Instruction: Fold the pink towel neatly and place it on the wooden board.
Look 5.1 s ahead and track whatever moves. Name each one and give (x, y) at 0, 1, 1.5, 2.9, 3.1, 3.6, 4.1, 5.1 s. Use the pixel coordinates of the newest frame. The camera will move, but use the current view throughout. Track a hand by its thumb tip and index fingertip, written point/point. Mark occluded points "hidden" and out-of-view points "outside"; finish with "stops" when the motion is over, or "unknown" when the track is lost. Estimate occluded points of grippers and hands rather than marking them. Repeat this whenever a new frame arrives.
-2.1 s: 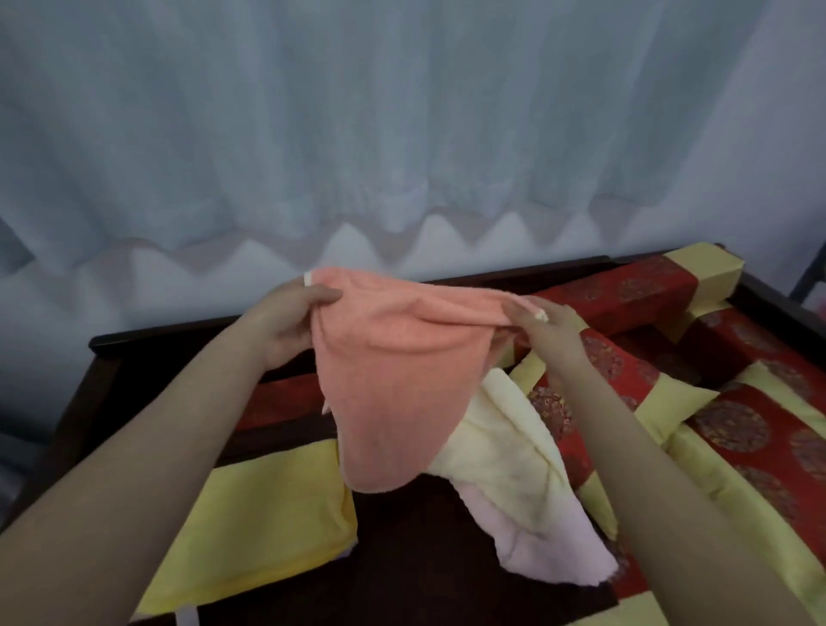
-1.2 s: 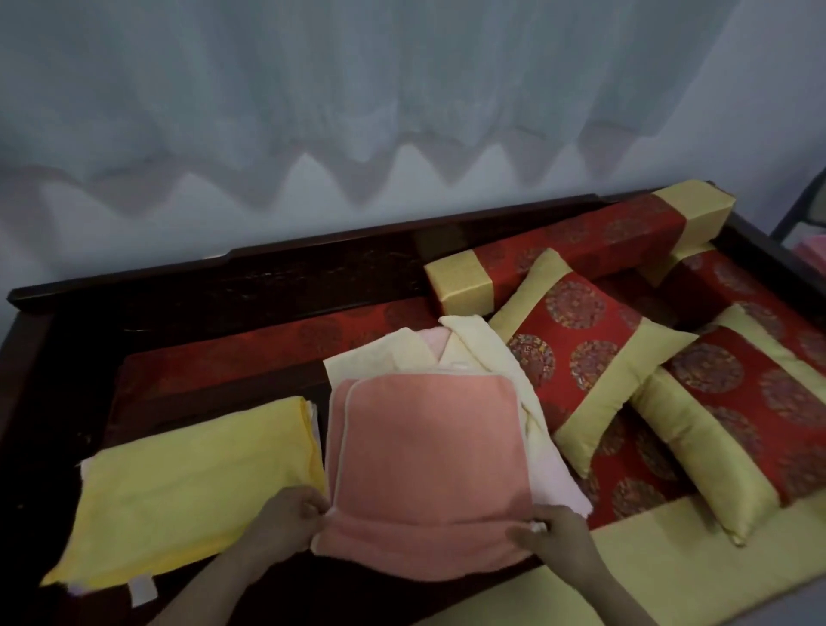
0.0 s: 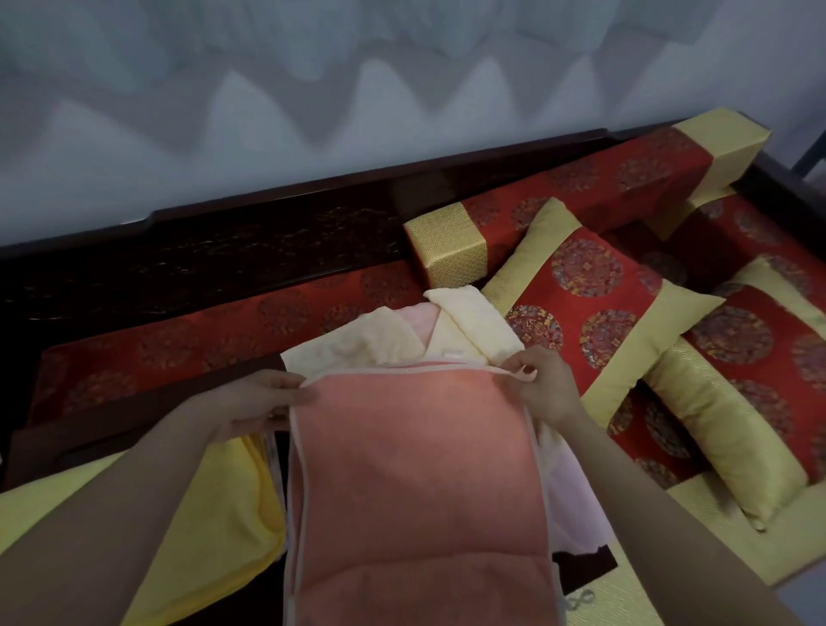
salmon pink towel with white trim: (421, 497) (409, 472) (442, 317) (437, 533) (427, 533) (423, 533) (412, 513) (69, 588)
left hand: (324, 398)/(329, 403) (292, 357)/(297, 346) (215, 189)/(205, 189) (287, 567)/(298, 570) (260, 606)/(278, 600) (323, 464)/(306, 466) (314, 444)/(303, 437) outside
right hand: (499, 381)/(501, 374) (515, 347)/(513, 347) (672, 135)/(671, 157) (568, 575)/(571, 579) outside/(538, 624) (514, 542)/(540, 538) (521, 494)/(530, 501) (239, 488)/(249, 480)

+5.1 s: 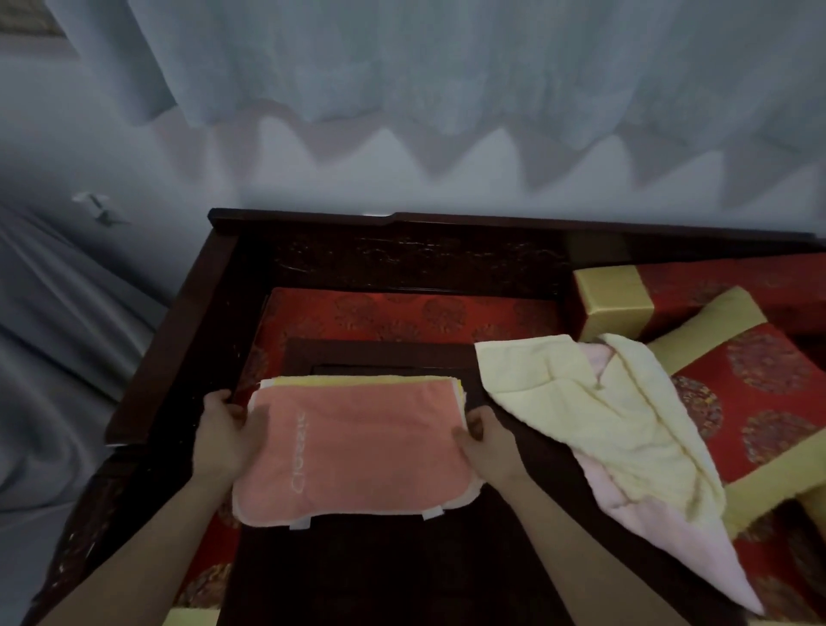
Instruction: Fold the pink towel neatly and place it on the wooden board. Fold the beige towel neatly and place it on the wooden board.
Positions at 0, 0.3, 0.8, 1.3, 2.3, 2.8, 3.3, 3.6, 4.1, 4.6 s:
beige towel: (607, 413) (596, 403) (585, 460) (582, 484) (583, 505) (603, 493) (615, 508) (590, 498) (545, 495) (540, 499)
light pink scalloped towel: (678, 542) (678, 542) (612, 506) (726, 416) stops
left hand: (265, 409)/(227, 394) (410, 391)/(403, 369) (517, 431)/(513, 420) (536, 440)/(538, 418) (503, 394)/(480, 363) (537, 367)/(532, 366) (568, 408)/(573, 401) (500, 411)/(509, 409) (412, 454)/(414, 458) (415, 445)/(422, 448)
right hand: (458, 432)/(466, 428) (610, 445)/(633, 417) (576, 546)/(576, 513) (609, 434)/(585, 410) (592, 425)/(603, 396) (608, 420)/(600, 409) (591, 399)/(592, 398) (589, 458)/(613, 459) (568, 411)/(574, 405) (547, 423)/(542, 414)

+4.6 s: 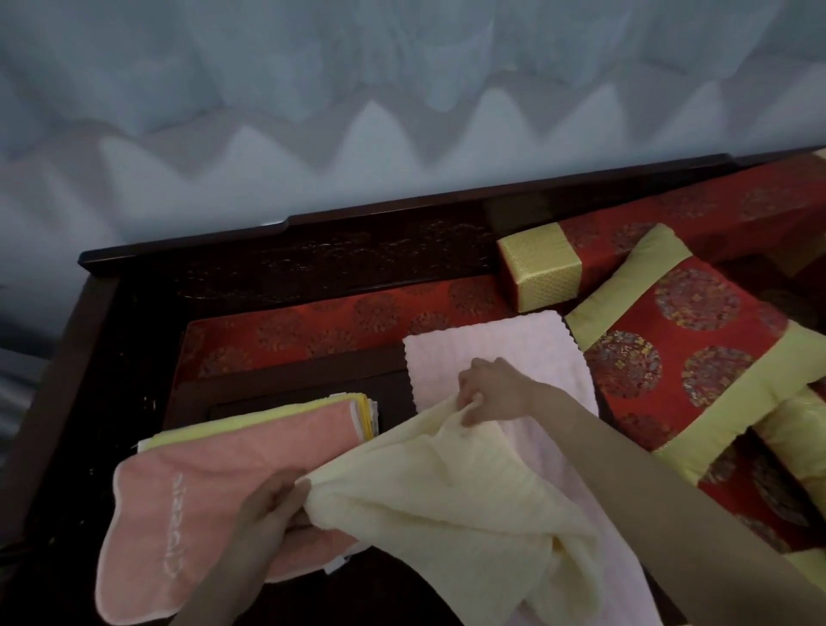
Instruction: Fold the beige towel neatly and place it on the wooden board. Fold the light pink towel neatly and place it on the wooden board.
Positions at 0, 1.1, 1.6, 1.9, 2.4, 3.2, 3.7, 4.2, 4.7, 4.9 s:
beige towel: (458, 510) (594, 336) (531, 488) (520, 460) (521, 462) (258, 479) (253, 485) stops
light pink scalloped towel: (536, 439) (536, 439) (536, 439) (536, 439) (536, 439) (536, 439) (536, 439) (553, 514) (608, 456) (668, 313)
left hand: (307, 483)/(317, 484) (392, 273)/(411, 286) (419, 458)/(429, 470) (429, 379)/(424, 380) (468, 441)/(434, 435) (127, 495)/(96, 512) (128, 505)/(87, 502) (457, 480)/(423, 481) (426, 360)/(432, 359) (401, 279)/(408, 277)
right hand: (458, 422)/(456, 411) outside (674, 512)/(685, 519) (632, 421)/(648, 425) (611, 470)/(634, 481) (355, 438)/(371, 439) (415, 452)/(429, 450) (591, 438)/(600, 437) (611, 342)/(612, 345) (683, 255)/(693, 248)

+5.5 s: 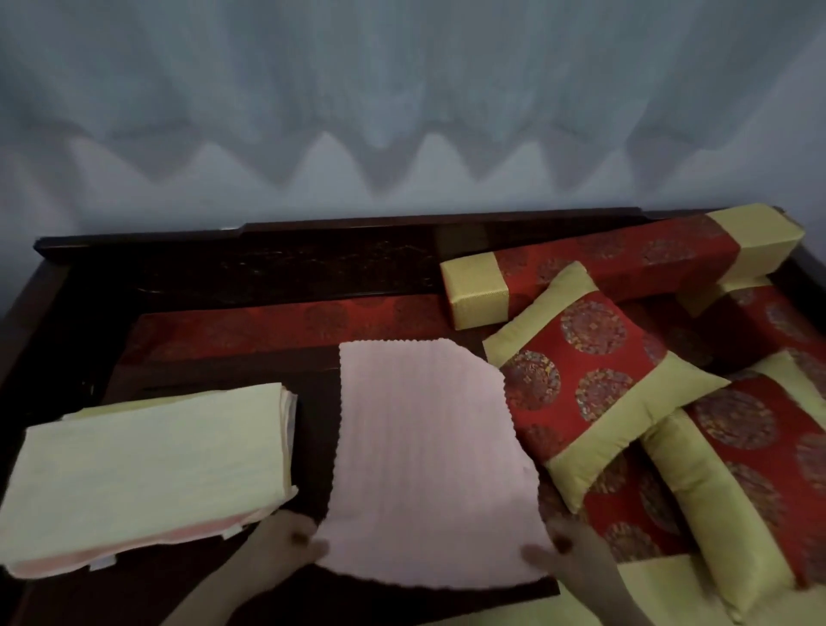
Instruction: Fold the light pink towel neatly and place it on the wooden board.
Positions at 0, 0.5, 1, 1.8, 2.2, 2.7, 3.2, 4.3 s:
light pink scalloped towel: (429, 465) (430, 464) (430, 461) (435, 492) (442, 497) (443, 501) (444, 496) (467, 272)
left hand: (330, 551)/(303, 567) (355, 362)/(357, 346) (367, 355)/(367, 359) (381, 414)/(384, 399) (377, 412)/(383, 411) (380, 415)/(370, 410) (390, 426)/(385, 420) (350, 244)/(339, 236)
right hand: (520, 560)/(556, 565) (495, 373)/(495, 375) (486, 397)/(485, 380) (502, 484)/(502, 474) (518, 457)/(513, 443) (510, 428)/(524, 430) (499, 429)/(502, 428) (594, 252)/(595, 250)

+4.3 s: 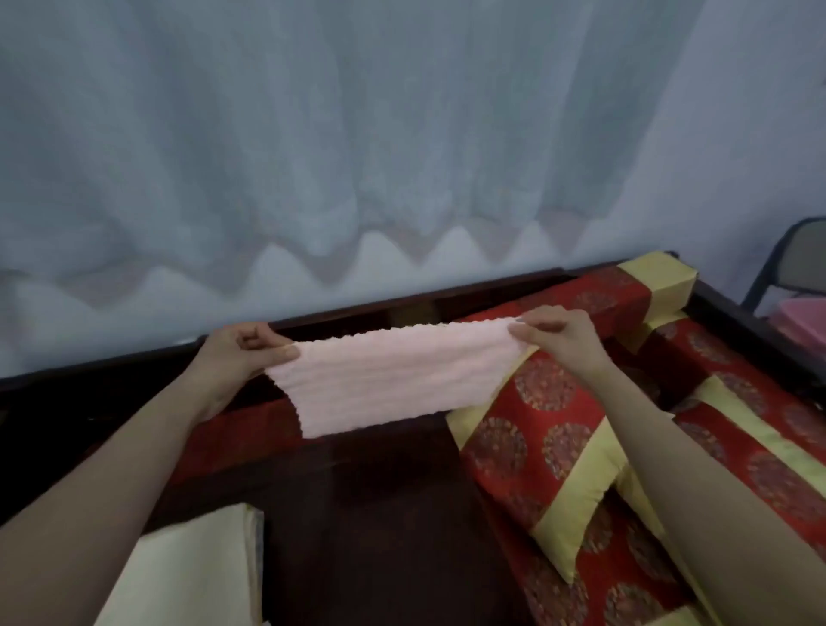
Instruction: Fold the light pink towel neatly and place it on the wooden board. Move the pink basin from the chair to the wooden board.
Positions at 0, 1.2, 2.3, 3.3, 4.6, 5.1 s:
light pink scalloped towel: (400, 374) (396, 548) (391, 549) outside hidden hidden
left hand: (296, 358)/(284, 354) (283, 548)/(282, 555) (332, 551)/(304, 546) outside outside outside
right hand: (513, 331)/(513, 329) (495, 480)/(502, 489) (445, 515)/(453, 506) (199, 561)/(228, 521) outside outside

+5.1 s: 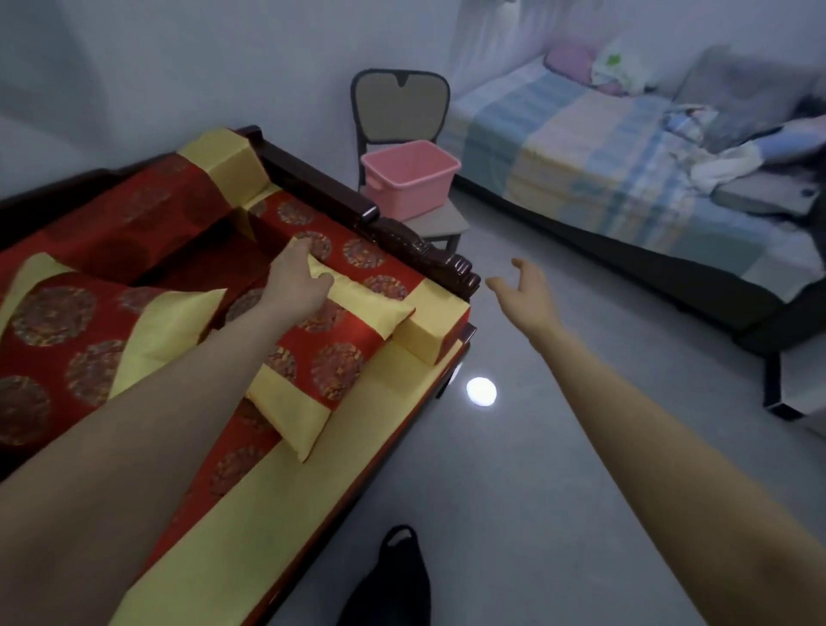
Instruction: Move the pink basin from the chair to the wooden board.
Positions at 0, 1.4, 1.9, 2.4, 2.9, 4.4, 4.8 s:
pink plastic basin: (410, 178) (410, 178) (410, 178) (409, 176) (413, 170) (531, 303) (514, 418)
left hand: (329, 272)/(307, 236) (428, 120)/(410, 110) (402, 136)/(387, 141) (372, 157)/(381, 166) (367, 145)/(381, 163) (662, 317)/(658, 328) (690, 475)/(683, 476)
right hand: (488, 276)/(514, 257) (514, 110)/(515, 100) (469, 120)/(470, 118) (441, 137)/(442, 141) (438, 129)/(441, 135) (480, 210)/(478, 217) (452, 318)/(451, 319)

